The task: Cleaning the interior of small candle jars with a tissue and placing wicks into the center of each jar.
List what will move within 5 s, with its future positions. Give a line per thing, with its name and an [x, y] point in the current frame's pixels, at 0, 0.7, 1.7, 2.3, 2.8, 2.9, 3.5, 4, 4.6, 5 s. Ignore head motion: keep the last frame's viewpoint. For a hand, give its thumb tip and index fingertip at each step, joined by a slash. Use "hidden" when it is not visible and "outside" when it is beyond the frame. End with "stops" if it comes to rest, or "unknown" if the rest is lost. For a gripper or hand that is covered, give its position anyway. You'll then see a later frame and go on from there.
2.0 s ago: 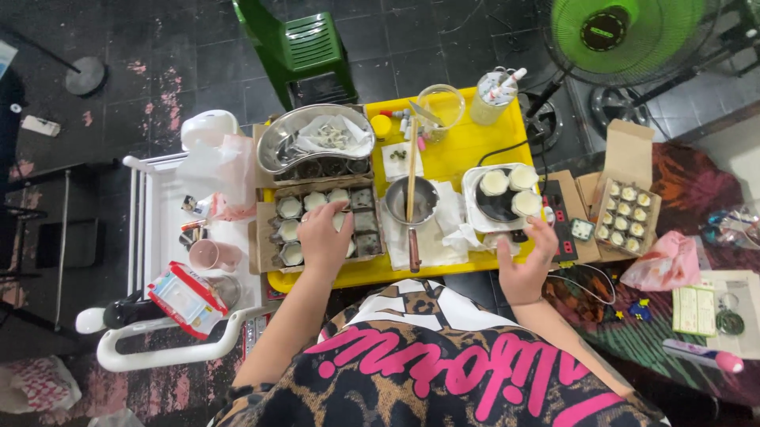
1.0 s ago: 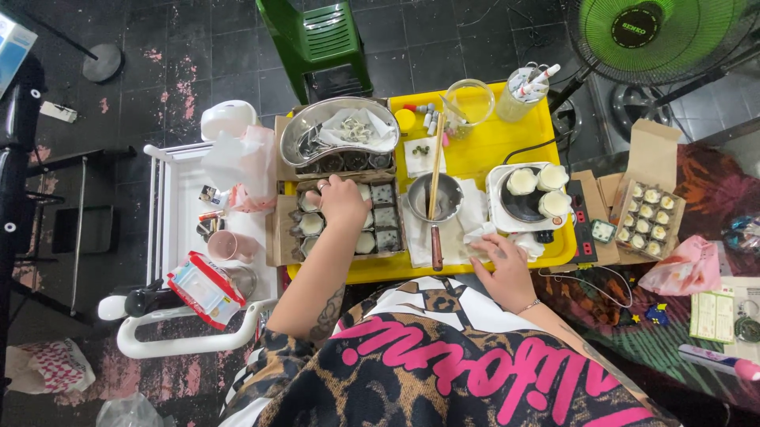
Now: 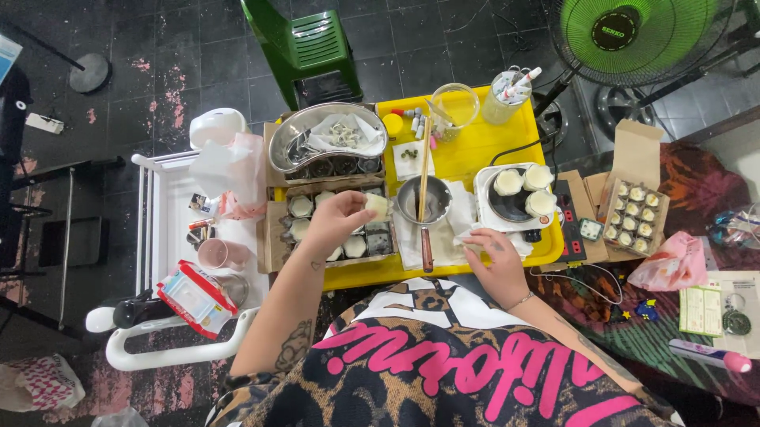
small glass jar of white wax: [375, 208] [421, 207] [416, 202] [422, 207] [427, 213] [427, 214] [419, 200] stops
left hand: [372, 213]/[369, 202] [431, 218]/[423, 197] [408, 194]/[408, 194] [416, 219]/[411, 196] [422, 230]/[422, 207] [422, 230]/[422, 207] [421, 211]/[412, 192] [418, 205]/[408, 187] stops
right hand: [468, 254]/[467, 241] [422, 255]/[452, 195] [424, 257]/[450, 195] [439, 240]/[459, 184] [427, 250]/[452, 188] [426, 251]/[451, 189] [427, 260]/[448, 203] [441, 261]/[443, 216] [436, 257]/[449, 210] [451, 256]/[468, 207]

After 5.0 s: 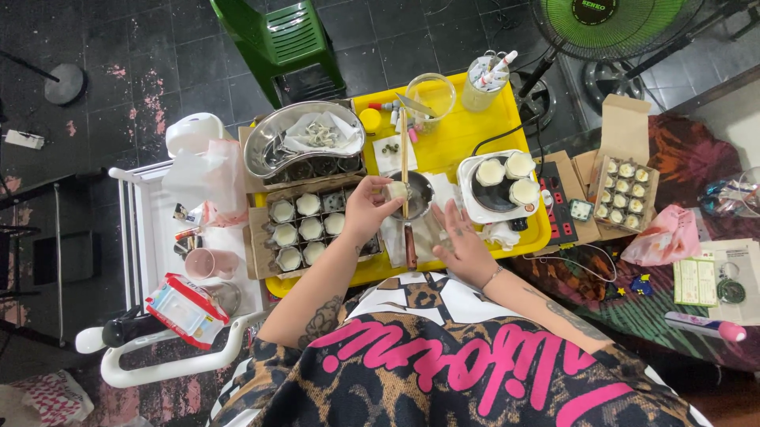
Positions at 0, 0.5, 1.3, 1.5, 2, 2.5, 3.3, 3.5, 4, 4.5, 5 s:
white tissue: [443, 190] [443, 190] [443, 190] [443, 190] [443, 190] [443, 190] [446, 202] [435, 200] [444, 215] [434, 249] [439, 251]
right hand: [434, 250]/[449, 200] [429, 235]/[451, 196] [416, 254]/[440, 203] [416, 256]/[439, 204] [428, 250]/[445, 202] [425, 260]/[424, 218] [463, 219]/[468, 206] [453, 205]/[452, 190] [457, 223]/[463, 225] [426, 237]/[429, 215] [431, 231]/[432, 212]

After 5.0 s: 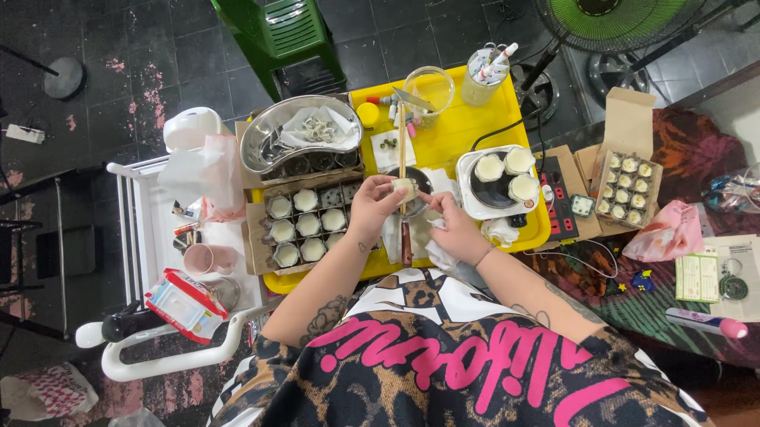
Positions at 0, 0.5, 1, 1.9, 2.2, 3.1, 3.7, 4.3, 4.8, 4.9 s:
small glass jar of white wax: [404, 189] [392, 184] [390, 185] [409, 212] [421, 223] [426, 211] [423, 202] stops
white tissue: [441, 249] [457, 263] [456, 259] [427, 219] [435, 235] [440, 209] [438, 218] [444, 206] stops
left hand: [402, 191]/[393, 181] [390, 182]/[382, 175] [388, 182]/[380, 175] [421, 229]/[414, 203] [434, 238]/[428, 213] [427, 223]/[421, 202] [428, 213]/[421, 192] [429, 218]/[424, 196] stops
right hand: [433, 228]/[434, 209] [445, 236]/[417, 203] [451, 244]/[436, 198] [430, 202]/[414, 193] [436, 197]/[423, 203] [444, 191]/[436, 192] [441, 208]/[441, 199] [443, 200]/[432, 190] stops

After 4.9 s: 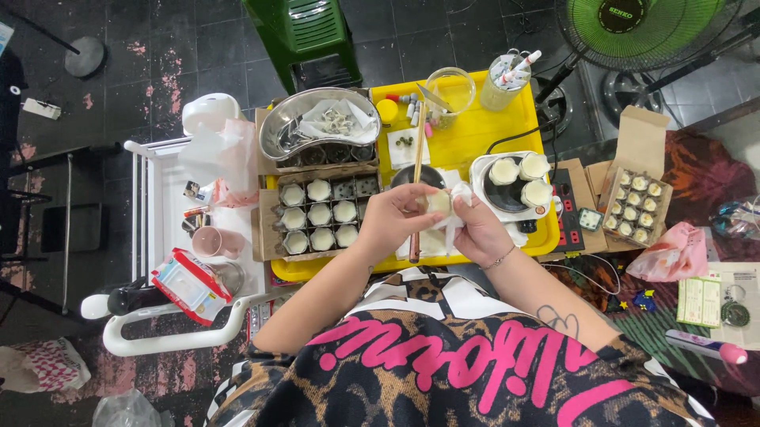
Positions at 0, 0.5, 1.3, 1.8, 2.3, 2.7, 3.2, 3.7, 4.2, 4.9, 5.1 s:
small glass jar of white wax: [438, 204] [436, 212] [434, 209] [422, 207] [422, 198] [433, 208] [437, 216] [439, 209] [443, 213] [435, 213] [439, 218]
white tissue: [460, 202] [464, 204] [455, 218] [441, 217] [452, 207] [448, 209] [456, 206] [462, 200] [469, 194] [470, 202] [459, 209]
left hand: [438, 216]/[436, 193] [433, 222]/[437, 199] [425, 218]/[429, 194] [425, 223]/[424, 197] [419, 218]/[423, 205] [425, 228]/[440, 219] [421, 234]/[440, 226] [432, 229]/[447, 218] [441, 234]/[449, 225] [423, 239]/[442, 230] [424, 245]/[447, 234]
right hand: [459, 196]/[444, 189] [454, 207]/[456, 207] [453, 202]/[447, 189] [458, 199]/[439, 185] [468, 198]/[462, 180] [449, 200]/[438, 189] [466, 194]/[455, 181] [456, 210]/[465, 187] [476, 194]/[479, 170] [481, 202]/[482, 181] [456, 212]/[449, 192]

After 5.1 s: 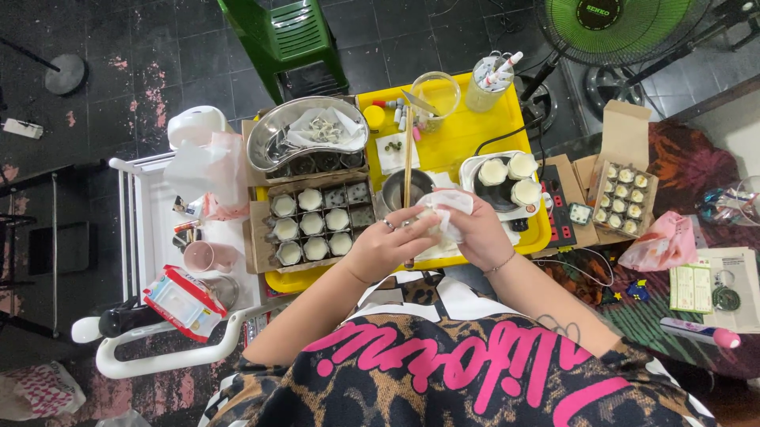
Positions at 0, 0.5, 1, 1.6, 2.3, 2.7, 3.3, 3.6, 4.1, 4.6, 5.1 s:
small glass jar of white wax: [427, 219] [426, 218] [417, 208] [425, 202] [494, 192] [504, 194] stops
white tissue: [448, 210] [453, 222] [452, 214] [462, 236] [459, 241] [505, 233] [499, 236] stops
left hand: [414, 247]/[436, 235] [416, 235]/[429, 229] [415, 227]/[405, 202] [425, 218]/[420, 191] [486, 214]/[505, 202] [494, 206]/[524, 180] [496, 214]/[527, 177] [492, 214]/[508, 155] [490, 216]/[502, 152] [397, 225]/[378, 195] [374, 255]/[369, 241]
right hand: [444, 213]/[437, 193] [448, 215]/[436, 206] [459, 204]/[444, 189] [472, 222]/[459, 217] [458, 254]/[451, 242] [493, 241]/[497, 227] [511, 213]/[539, 190] [515, 209]/[540, 187] [525, 215]/[553, 189] [451, 221]/[457, 201] [412, 151]/[434, 139]

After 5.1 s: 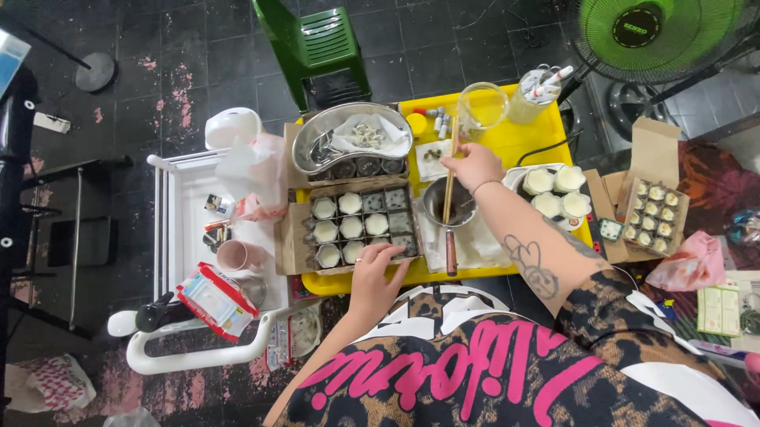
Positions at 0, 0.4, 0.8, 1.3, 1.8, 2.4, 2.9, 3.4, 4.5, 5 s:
pair of wooden chopsticks: [451, 170] [457, 183] [482, 201] [439, 227] [426, 255] [407, 243] [421, 242] [427, 241] [421, 241] [427, 229]
left hand: [405, 263]/[401, 249] [413, 261]/[411, 245] [400, 259]/[399, 244] [389, 269]/[388, 262] [389, 274]/[392, 267] [388, 275]/[393, 268] [393, 271]/[392, 267] stops
right hand: [442, 161]/[462, 149] [451, 178]/[460, 172] [469, 194]/[473, 199] [430, 219]/[435, 226] [414, 252]/[423, 254] [388, 252]/[398, 247] [402, 244]/[416, 244] [409, 245]/[424, 245] [400, 249]/[412, 248] [405, 228]/[421, 233]

